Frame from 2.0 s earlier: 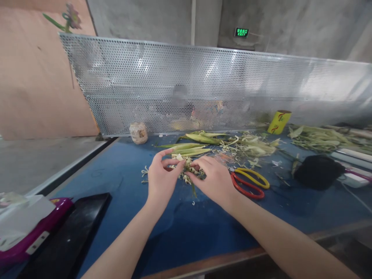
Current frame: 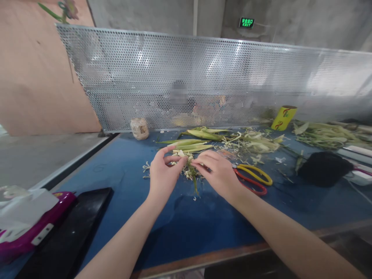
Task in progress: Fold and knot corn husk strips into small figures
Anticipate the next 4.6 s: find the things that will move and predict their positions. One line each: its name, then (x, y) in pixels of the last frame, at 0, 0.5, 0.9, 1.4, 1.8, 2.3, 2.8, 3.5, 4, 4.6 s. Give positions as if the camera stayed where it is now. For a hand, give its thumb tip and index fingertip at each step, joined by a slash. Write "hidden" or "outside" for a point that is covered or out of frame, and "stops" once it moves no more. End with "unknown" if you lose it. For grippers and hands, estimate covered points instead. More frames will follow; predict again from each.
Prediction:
left hand: (188, 156)/(176, 148) (188, 157)/(177, 147) (187, 156)/(177, 147) (187, 161)/(182, 145) (188, 163)/(187, 146) (186, 160)/(182, 144) (187, 160)/(183, 144) (191, 162)/(186, 146) (186, 156)/(175, 140) (188, 159)/(183, 148)
right hand: (196, 163)/(192, 165) (197, 160)/(197, 163) (198, 160)/(199, 163) (200, 160)/(202, 164) (202, 160)/(203, 164) (196, 161)/(202, 162) (197, 155)/(201, 161) (198, 157)/(199, 159) (201, 156)/(194, 158) (200, 159)/(193, 158)

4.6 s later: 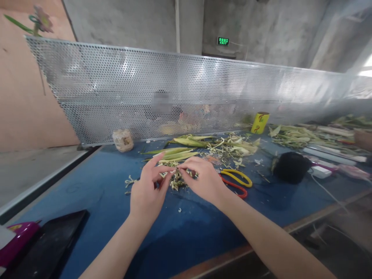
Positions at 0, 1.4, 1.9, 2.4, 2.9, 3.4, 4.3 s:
left hand: (171, 171)/(165, 160) (174, 176)/(166, 157) (176, 174)/(159, 153) (177, 174)/(159, 152) (176, 174)/(161, 153) (173, 171)/(156, 152) (171, 167)/(151, 152)
right hand: (182, 170)/(176, 169) (188, 179)/(191, 182) (186, 173)/(188, 177) (189, 166)/(185, 169) (184, 171)/(182, 173) (188, 164)/(183, 166) (182, 169)/(183, 172)

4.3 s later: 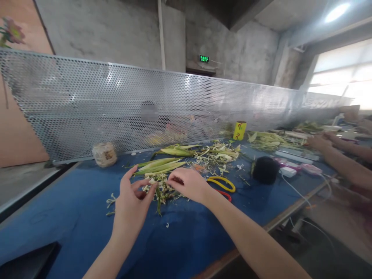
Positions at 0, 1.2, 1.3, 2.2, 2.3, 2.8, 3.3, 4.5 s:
left hand: (158, 181)/(138, 166) (157, 182)/(136, 168) (157, 182)/(136, 167) (160, 186)/(144, 165) (159, 186)/(143, 166) (161, 186)/(145, 165) stops
right hand: (169, 181)/(171, 184) (163, 187)/(164, 189) (164, 187)/(164, 188) (170, 181)/(173, 183) (170, 181)/(174, 182) (170, 183)/(173, 186) (170, 181)/(172, 172) (173, 184)/(164, 173)

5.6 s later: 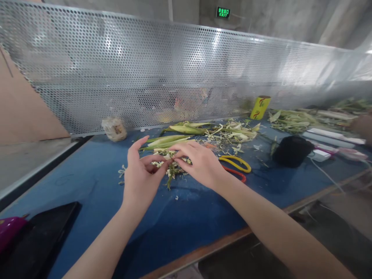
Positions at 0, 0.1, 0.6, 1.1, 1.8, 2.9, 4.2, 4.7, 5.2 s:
knotted corn husk figure: (171, 165) (171, 165) (171, 165) (172, 166) (170, 163) (172, 165) (169, 165) (170, 169) (169, 172)
left hand: (170, 161)/(149, 139) (169, 161)/(149, 139) (169, 162)/(149, 139) (171, 162)/(149, 137) (172, 161)/(145, 138) (173, 158)/(148, 140) (163, 154)/(147, 146) (167, 157)/(151, 146) (170, 158)/(154, 145)
right hand: (179, 158)/(170, 152) (179, 159)/(170, 151) (180, 157)/(170, 149) (179, 158)/(174, 148) (177, 157)/(174, 150) (177, 155)/(176, 149) (181, 154)/(174, 154) (173, 162)/(172, 163) (175, 161)/(179, 171)

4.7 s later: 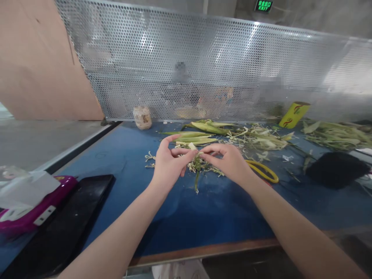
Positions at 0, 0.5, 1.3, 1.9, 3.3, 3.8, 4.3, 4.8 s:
knotted corn husk figure: (196, 161) (197, 164) (198, 164) (201, 163) (182, 153) (179, 148) (178, 147) (190, 156)
left hand: (197, 149)/(181, 137) (201, 150)/(185, 136) (199, 149)/(185, 138) (199, 150)/(187, 139) (175, 137)/(158, 129) (172, 137)/(157, 128) (171, 136)/(156, 128) (193, 151)/(179, 127)
right hand: (200, 155)/(198, 156) (203, 154)/(205, 165) (202, 154)/(204, 164) (198, 158)/(194, 163) (185, 166)/(183, 167) (174, 166)/(177, 167) (180, 152)/(186, 153) (198, 137)/(204, 138)

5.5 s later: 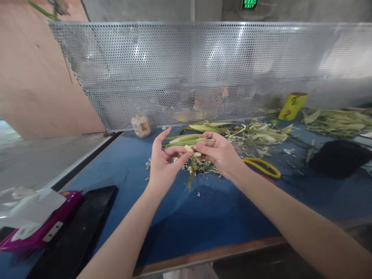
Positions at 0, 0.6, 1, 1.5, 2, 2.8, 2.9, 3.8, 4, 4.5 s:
knotted corn husk figure: (193, 160) (194, 161) (194, 161) (193, 161) (195, 163) (196, 160) (196, 160) (194, 161) (194, 166) (196, 173)
left hand: (192, 154)/(171, 130) (193, 157)/(174, 130) (195, 158)/(176, 130) (193, 156)/(171, 128) (197, 160)/(184, 135) (193, 154)/(177, 134) (193, 153)/(177, 134) (193, 153)/(178, 136) (194, 157)/(180, 139) (199, 164)/(184, 139)
right hand: (195, 146)/(202, 138) (198, 144)/(205, 138) (195, 148)/(203, 140) (196, 148)/(199, 142) (196, 150)/(201, 141) (197, 147)/(203, 139) (197, 147)/(203, 140) (196, 152)/(196, 145) (194, 158)/(190, 154) (195, 160)/(187, 147)

